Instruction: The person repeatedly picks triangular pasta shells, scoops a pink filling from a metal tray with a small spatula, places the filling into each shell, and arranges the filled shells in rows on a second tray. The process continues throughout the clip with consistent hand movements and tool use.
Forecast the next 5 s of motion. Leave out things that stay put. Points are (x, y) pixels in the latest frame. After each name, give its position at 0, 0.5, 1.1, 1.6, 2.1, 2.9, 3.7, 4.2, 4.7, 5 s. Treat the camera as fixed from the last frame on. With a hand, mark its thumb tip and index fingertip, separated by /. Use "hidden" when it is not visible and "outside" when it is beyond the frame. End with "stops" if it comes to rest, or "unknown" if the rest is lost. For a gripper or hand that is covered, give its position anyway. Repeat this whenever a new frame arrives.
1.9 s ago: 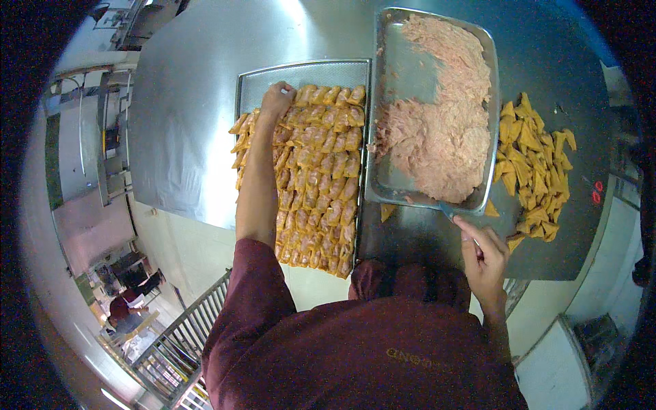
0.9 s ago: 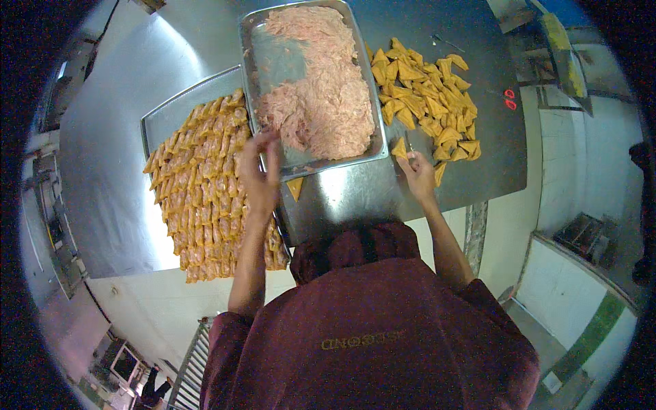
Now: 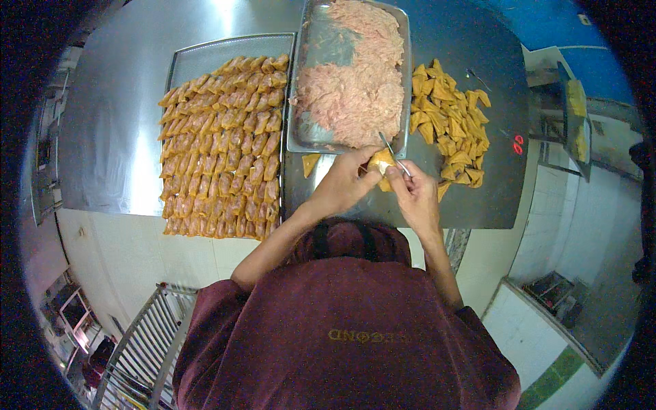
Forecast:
small metal spatula: (391, 151) (406, 116) (381, 96) (359, 110) (376, 100) (348, 135) (340, 170) (340, 145) (324, 148) (337, 141)
yellow triangular shell: (381, 162) (285, 143) (301, 153) (301, 156) (300, 156) (313, 142) (334, 168) (324, 160) (304, 123) (236, 84)
left hand: (379, 170)/(385, 154) (291, 144)/(292, 138) (304, 153)/(306, 151) (301, 155)/(304, 153) (300, 157)/(305, 152) (317, 148)/(322, 144) (311, 128)/(353, 167) (298, 123)/(335, 156) (272, 105)/(311, 126) (235, 79)/(236, 85)
right hand: (387, 169)/(388, 165) (413, 121)/(411, 118) (386, 99)/(383, 97) (369, 110)/(364, 108) (378, 105)/(375, 103) (368, 146)/(358, 138) (391, 182)/(356, 168) (384, 167)/(351, 149) (365, 167)/(336, 148) (369, 163)/(348, 140)

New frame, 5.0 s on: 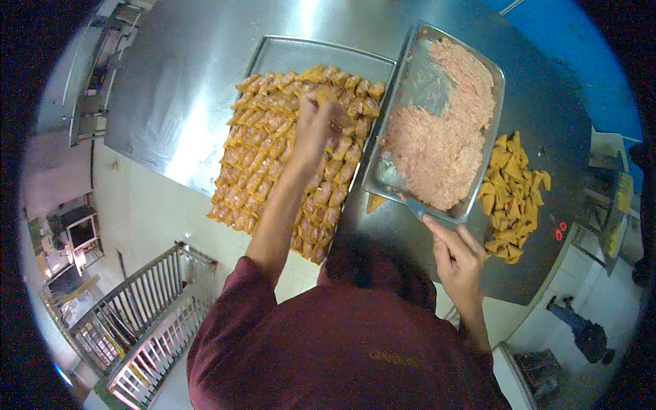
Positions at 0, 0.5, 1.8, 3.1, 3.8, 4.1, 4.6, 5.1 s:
small metal spatula: (418, 209) (431, 206) (440, 199) (438, 199) (490, 215) (512, 216) hidden hidden
yellow triangular shell: (328, 100) (290, 72) (295, 71) (294, 72) (301, 68) stops
left hand: (330, 99)/(329, 102) (295, 65)/(289, 63) (308, 80)/(310, 66) (305, 86)/(310, 67) (304, 86)/(317, 61) (323, 88)/(320, 49) (356, 170)/(347, 135) (348, 178)/(344, 154)
right hand: (438, 237)/(430, 215) (447, 234)/(443, 213) (452, 224)/(452, 206) (449, 224)/(449, 207) (491, 229)/(493, 215) (506, 227)/(509, 225) (478, 201)/(496, 192) (502, 206)/(512, 203)

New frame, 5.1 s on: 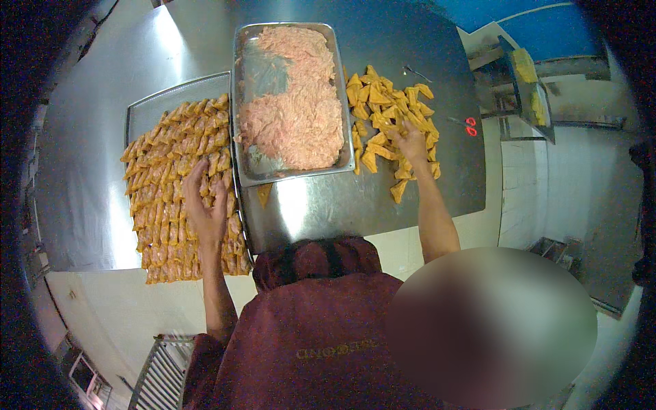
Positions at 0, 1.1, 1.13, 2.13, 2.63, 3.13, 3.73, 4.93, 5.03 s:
small metal spatula: hidden (338, 156) (334, 153) (272, 124) (267, 133) (261, 168) (267, 185) (263, 179) (262, 181)
yellow triangular shell: (401, 127) (311, 186) (308, 186) (242, 194) (227, 193) (223, 177) (206, 204) (204, 220) (195, 216)
left hand: (218, 182)/(205, 165) (317, 182)/(325, 174) (314, 182)/(322, 173) (256, 197)/(259, 189) (240, 194)/(245, 191) (251, 175)/(257, 166) (217, 171)/(264, 178) (220, 167)/(267, 187) (210, 164)/(259, 178)
right hand: (390, 135)/(400, 127) (329, 181)/(336, 172) (327, 181)/(334, 172) (281, 126)/(279, 126) (277, 134)/(272, 134) (290, 173)/(273, 162) (315, 195)/(277, 186) (315, 193)/(273, 180) (312, 192)/(268, 183)

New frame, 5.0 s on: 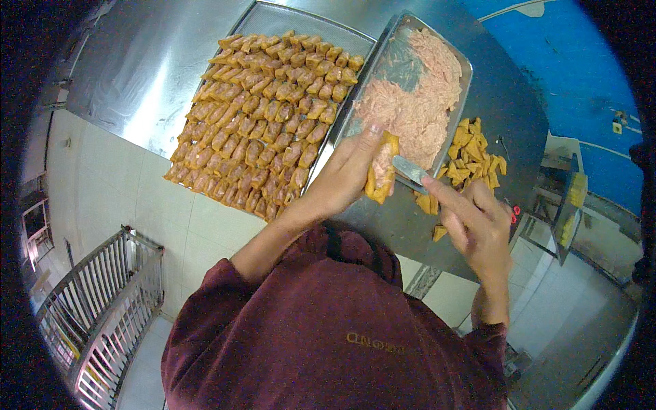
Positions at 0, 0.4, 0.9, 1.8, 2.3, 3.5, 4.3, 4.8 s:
small metal spatula: (412, 171) (404, 164) (384, 161) (416, 165) (426, 162) (457, 176) (399, 134) (375, 115)
yellow triangular shell: (382, 168) (387, 149) (371, 119) (265, 38) (267, 40) (278, 32) stops
yellow triangular shell: hidden hidden hidden (446, 181) (446, 181) (430, 188) (340, 142) (316, 136)
left hand: (378, 122)/(399, 163) (368, 111)/(385, 142) (357, 89)/(375, 112) (269, 32)/(263, 31) (269, 33)/(267, 33) (428, 198)/(428, 184) (338, 145)/(341, 136) (318, 137)/(327, 129)
right hand: (442, 208)/(427, 180) (427, 208)/(417, 179) (407, 197)/(398, 168) (430, 192)/(427, 173) (437, 190)/(436, 171) (431, 191)/(435, 190) (406, 138)/(404, 133) (386, 119)/(382, 114)

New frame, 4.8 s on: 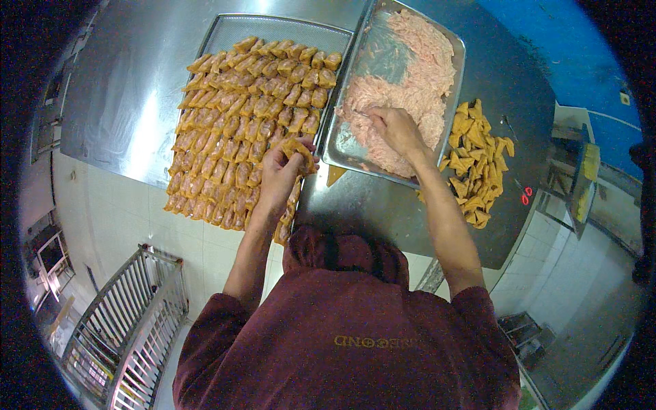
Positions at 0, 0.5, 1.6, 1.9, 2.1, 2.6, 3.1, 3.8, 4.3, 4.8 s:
small metal spatula: (363, 114) (353, 124) (346, 145) (351, 160) (355, 172) (360, 203) (370, 196) (370, 193) (356, 181) (380, 171)
yellow triangular shell: (298, 153) (299, 151) (301, 153) (330, 154) (345, 158) (352, 190) (347, 201) (341, 185) (342, 156) (240, 50)
left hand: (301, 153)/(310, 142) (301, 153)/(308, 142) (302, 155)/(304, 148) (336, 158)/(340, 148) (334, 148)/(355, 153) (339, 157)/(359, 201) (335, 159)/(367, 194) (322, 152)/(359, 185) (318, 142)/(344, 158) (234, 49)/(234, 51)
right hand: (375, 118)/(370, 112) (363, 127)/(358, 125) (359, 149)/(351, 146) (378, 178)/(366, 159) (382, 193)/(367, 173) (403, 222)/(374, 206) (413, 226)/(387, 204) (405, 227)/(380, 203) (390, 219)/(371, 198) (403, 200)/(396, 177)

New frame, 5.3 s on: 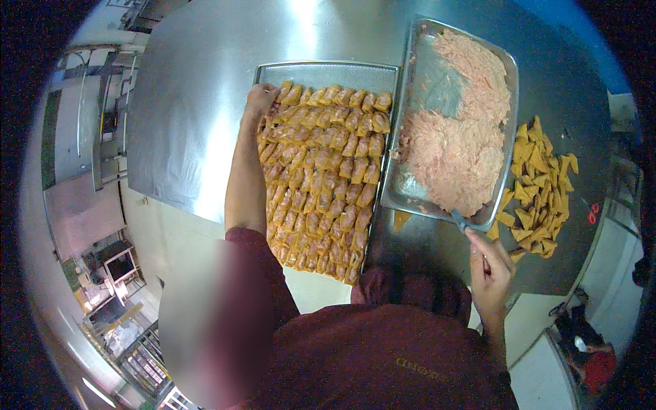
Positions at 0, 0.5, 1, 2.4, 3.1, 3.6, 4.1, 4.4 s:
small metal spatula: (460, 221) (487, 216) hidden (458, 257) (413, 152) (411, 152) (410, 173) (433, 195)
yellow triangular shell: hidden hidden (504, 216) (387, 236) (350, 250) (347, 248) (353, 243) (358, 231)
left hand: (278, 90)/(275, 92) (286, 99)/(289, 88) (332, 158)/(320, 133) (413, 273)/(414, 266) (367, 269)/(372, 261) (363, 260)/(368, 254) (368, 255)/(372, 246) (374, 244)/(375, 232)
right hand: (475, 247)/(471, 229) (500, 242)/(497, 225) (503, 224)/(513, 218) (455, 267)/(460, 253) (421, 155)/(420, 153) (419, 152)/(414, 149) (419, 175)/(413, 172) (451, 204)/(440, 200)

